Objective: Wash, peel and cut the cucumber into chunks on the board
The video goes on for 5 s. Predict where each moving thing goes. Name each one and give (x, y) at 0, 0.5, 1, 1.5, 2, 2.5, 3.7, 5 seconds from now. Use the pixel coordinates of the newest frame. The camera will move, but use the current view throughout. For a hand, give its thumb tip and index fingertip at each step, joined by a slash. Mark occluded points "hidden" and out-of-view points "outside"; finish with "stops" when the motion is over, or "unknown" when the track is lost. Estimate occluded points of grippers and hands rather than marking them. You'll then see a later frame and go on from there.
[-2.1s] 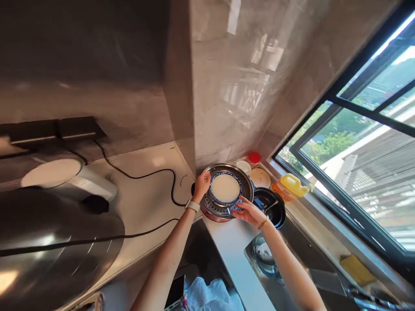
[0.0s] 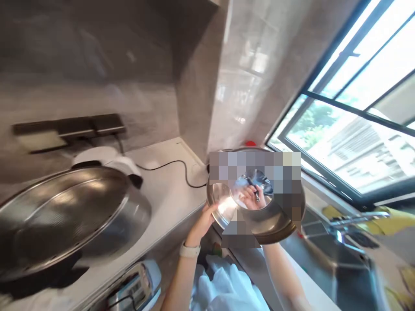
domed steel lid with glass centre: (255, 195) (295, 221) (306, 221) (307, 219) (302, 217) (297, 213) (301, 208) (306, 237)
chrome faucet lever: (340, 238) (347, 239) (343, 233) (345, 232) (345, 232) (345, 232) (348, 234) (349, 238)
left hand: (218, 204)/(219, 195) (280, 228)/(272, 214) (298, 227)/(287, 217) (300, 229)/(290, 217) unknown
right hand: (253, 182)/(252, 189) (338, 249)/(340, 245) (338, 243)/(332, 239) (295, 230)/(289, 224) (294, 227)/(290, 222) (321, 230)/(319, 221) (348, 230)/(342, 230) (329, 251)/(323, 252)

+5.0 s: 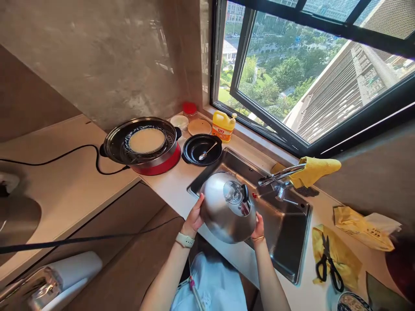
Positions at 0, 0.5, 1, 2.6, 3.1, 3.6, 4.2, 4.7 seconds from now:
domed steel lid with glass centre: (228, 206) (215, 189) hidden (132, 141) (130, 147) (129, 143) (126, 147) (127, 148)
red electric steamer pot: (145, 151) (145, 151) (145, 151) (147, 164) (148, 168) (146, 166) (150, 166) (148, 169)
left hand: (203, 192)/(212, 196) (197, 191)/(205, 195) (94, 163)/(91, 152) unknown
right hand: (256, 213)/(251, 215) (240, 195)/(238, 191) unknown

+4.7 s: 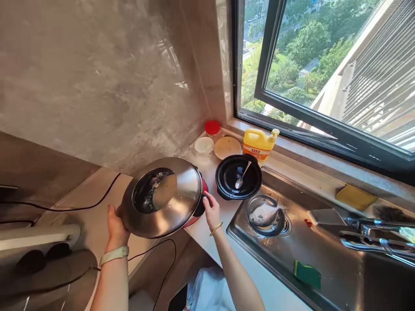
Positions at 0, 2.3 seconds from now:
red electric steamer pot: (185, 209) (178, 218)

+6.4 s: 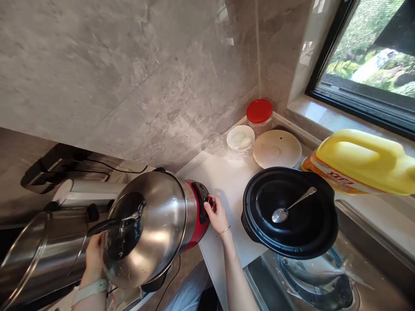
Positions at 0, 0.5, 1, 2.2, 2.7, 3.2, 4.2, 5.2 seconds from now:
domed steel lid with glass centre: (144, 228) (144, 228) (144, 228) (148, 224) (139, 227) (158, 217) (161, 214) (193, 188)
red electric steamer pot: (189, 216) (189, 216) (189, 216) (173, 239) (169, 245) (187, 237) (191, 236) (215, 207)
right hand: (206, 203)/(208, 198) (206, 199)/(209, 201) (208, 196)/(212, 202) (195, 233)/(201, 234) (167, 274)/(178, 271) (179, 261)/(190, 265) (187, 257)/(197, 262) (234, 174)/(242, 188)

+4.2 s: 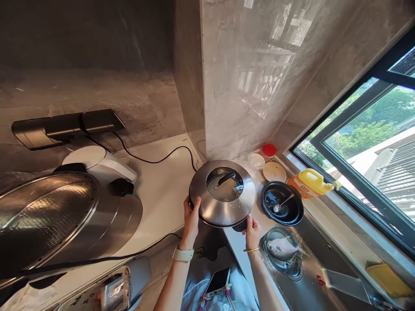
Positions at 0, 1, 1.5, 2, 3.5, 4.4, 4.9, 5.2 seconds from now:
domed steel lid with glass centre: (222, 192) (241, 180) (238, 179) (238, 177) (238, 177) hidden hidden hidden
red electric steamer pot: (224, 218) (235, 202) (232, 198) (229, 194) (229, 194) hidden hidden hidden
chrome faucet lever: hidden hidden outside outside outside outside (396, 296) hidden
left hand: (198, 197)/(193, 194) (238, 217)/(229, 205) unknown
right hand: (249, 215)/(246, 225) (272, 175)/(273, 183) (244, 170)/(245, 168) (250, 179)/(255, 169) outside outside outside outside

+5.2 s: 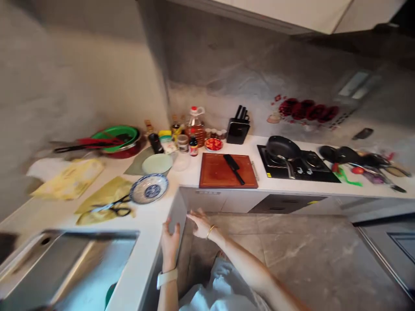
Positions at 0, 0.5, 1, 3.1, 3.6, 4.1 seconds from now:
left hand: (178, 223)/(175, 221) (255, 192)/(254, 189) (313, 211)/(313, 210) (386, 179)/(381, 183) (379, 180)/(376, 184) (391, 174)/(387, 174)
right hand: (194, 231)/(189, 220) (258, 195)/(256, 187) (317, 209)/(314, 208) unknown

